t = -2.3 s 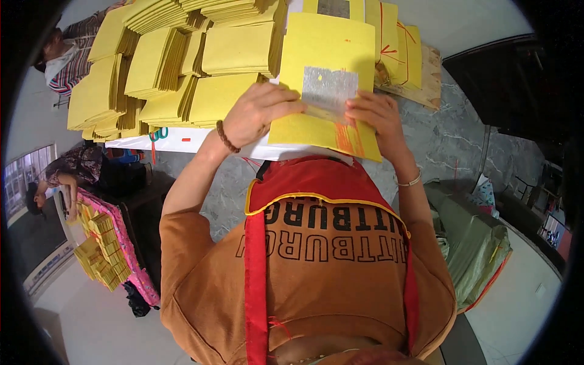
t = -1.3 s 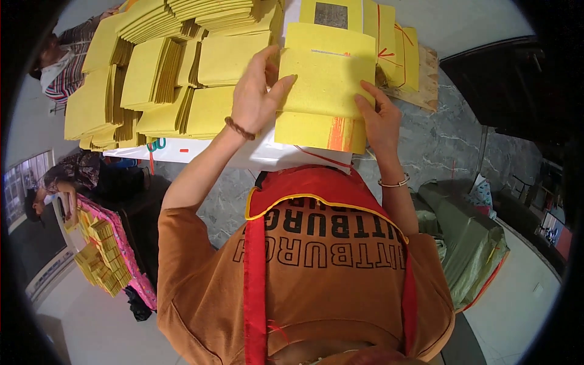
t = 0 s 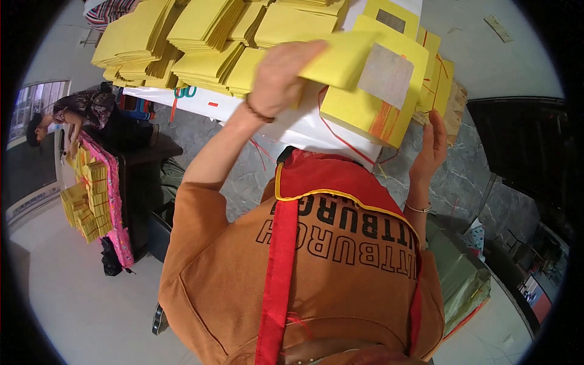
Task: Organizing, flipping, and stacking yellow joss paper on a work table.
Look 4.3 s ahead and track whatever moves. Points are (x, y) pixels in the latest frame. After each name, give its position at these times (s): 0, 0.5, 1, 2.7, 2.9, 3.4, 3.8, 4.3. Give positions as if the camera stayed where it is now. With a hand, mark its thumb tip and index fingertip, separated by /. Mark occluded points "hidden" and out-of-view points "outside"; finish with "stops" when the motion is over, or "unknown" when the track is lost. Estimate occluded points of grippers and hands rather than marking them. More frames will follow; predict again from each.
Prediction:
yellow joss paper sheet with silver foil: (330, 60) (272, 73) (275, 73) (267, 69) stops
yellow joss paper sheet with silver foil: (379, 84) (379, 84) (379, 84) (377, 88) (377, 87) (376, 99) (377, 77) (379, 78)
left hand: (302, 69)/(326, 47) (259, 85)/(277, 69) (261, 100)/(281, 74) (360, 109)/(358, 104) (339, 105)/(360, 80) (338, 103)/(344, 94) (343, 65)/(336, 74) (348, 59)/(336, 48)
right hand: (429, 127)/(437, 112) (413, 123)/(412, 111) (412, 123)/(412, 113) (400, 125)/(401, 118) (397, 122)/(403, 116) (386, 140)/(387, 129) (399, 108)/(407, 94) (400, 104)/(405, 94)

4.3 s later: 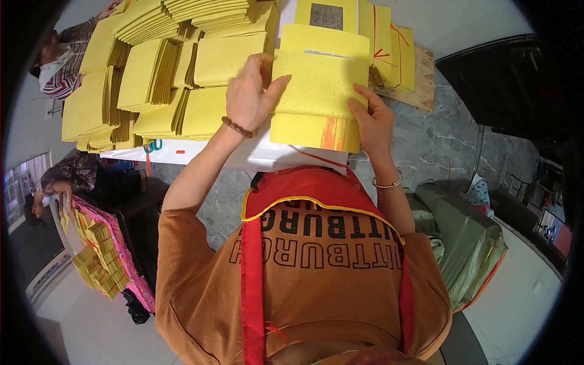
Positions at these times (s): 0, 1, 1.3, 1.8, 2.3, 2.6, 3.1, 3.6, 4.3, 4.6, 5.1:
yellow joss paper sheet with silver foil: (321, 85) (318, 79) (298, 84) (218, 110) (223, 108) (220, 111) (210, 118) hidden hidden hidden hidden
stack of folded yellow joss paper: (208, 114) (208, 114) (208, 114) (208, 114) (208, 114) (208, 114) (208, 114) (220, 116) (219, 104) (206, 151) (202, 111)
left hand: (284, 76)/(270, 68) (322, 119)/(339, 90) (295, 97)/(310, 71) (211, 122)/(221, 102) (222, 135)/(234, 106) (218, 133)/(229, 99) (271, 152)/(282, 140) (189, 129)/(204, 123) (213, 108)/(196, 110) (201, 162)/(183, 152) (185, 151)/(147, 118)
right hand: (352, 103)/(356, 89) (344, 135)/(345, 106) (392, 112)/(389, 92) (380, 112)/(376, 100) (370, 116)/(368, 105) (365, 121)/(365, 108) (353, 144)/(351, 134) (232, 110)/(245, 93) (249, 100)/(252, 94) (233, 138)/(234, 120) (242, 96)/(210, 110)

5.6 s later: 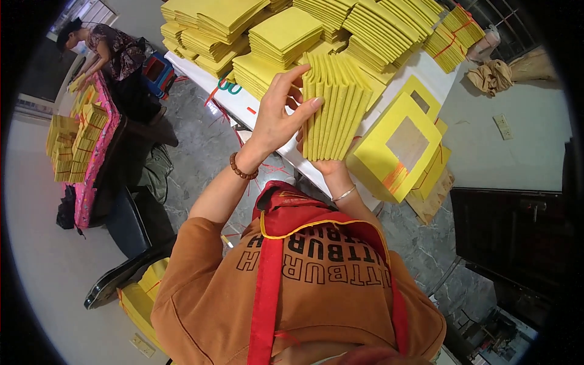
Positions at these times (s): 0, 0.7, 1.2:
stack of folded yellow joss paper: (334, 106) (316, 114) (314, 108)
left hand: (318, 102)/(307, 68) (306, 102)/(293, 73) (280, 82)/(284, 71)

